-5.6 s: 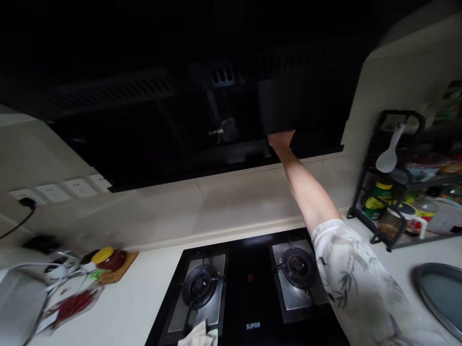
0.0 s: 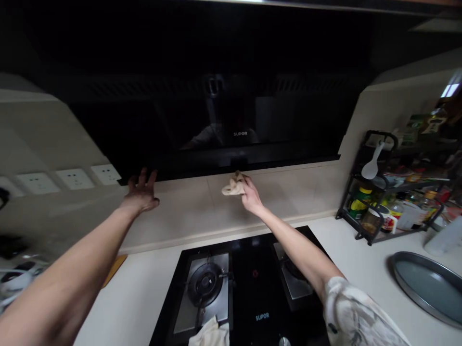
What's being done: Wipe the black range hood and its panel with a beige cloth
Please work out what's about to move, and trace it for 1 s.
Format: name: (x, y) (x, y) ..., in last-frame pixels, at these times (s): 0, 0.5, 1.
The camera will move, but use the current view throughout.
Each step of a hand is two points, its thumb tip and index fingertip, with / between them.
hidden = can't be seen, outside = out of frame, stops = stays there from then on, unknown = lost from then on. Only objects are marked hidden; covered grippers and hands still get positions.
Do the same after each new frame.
beige cloth: (235, 185) (277, 251) (324, 270)
left hand: (159, 195)/(154, 172) (162, 196)/(154, 171) (171, 200)/(157, 181)
right hand: (238, 196)/(232, 191) (284, 246)/(283, 241) (323, 250)/(315, 249)

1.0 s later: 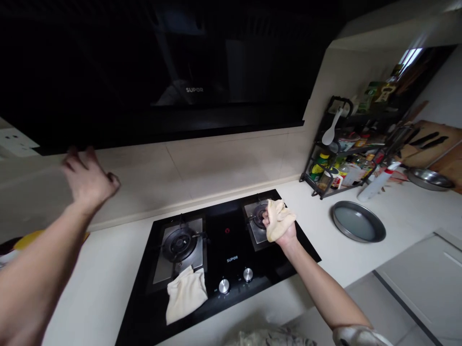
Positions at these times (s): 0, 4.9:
left hand: (121, 171)/(94, 149) (133, 144)/(104, 124)

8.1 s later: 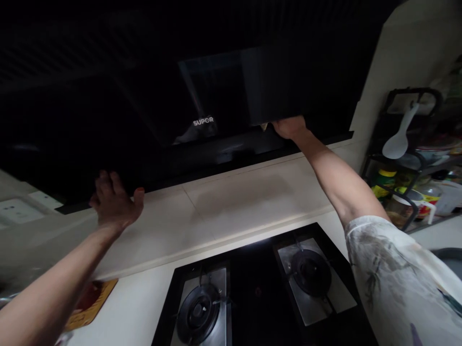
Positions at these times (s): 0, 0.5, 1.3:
beige cloth: (265, 126) (272, 127) (283, 129)
right hand: (272, 119)/(268, 115) (308, 116)/(311, 114) (287, 134)/(290, 123)

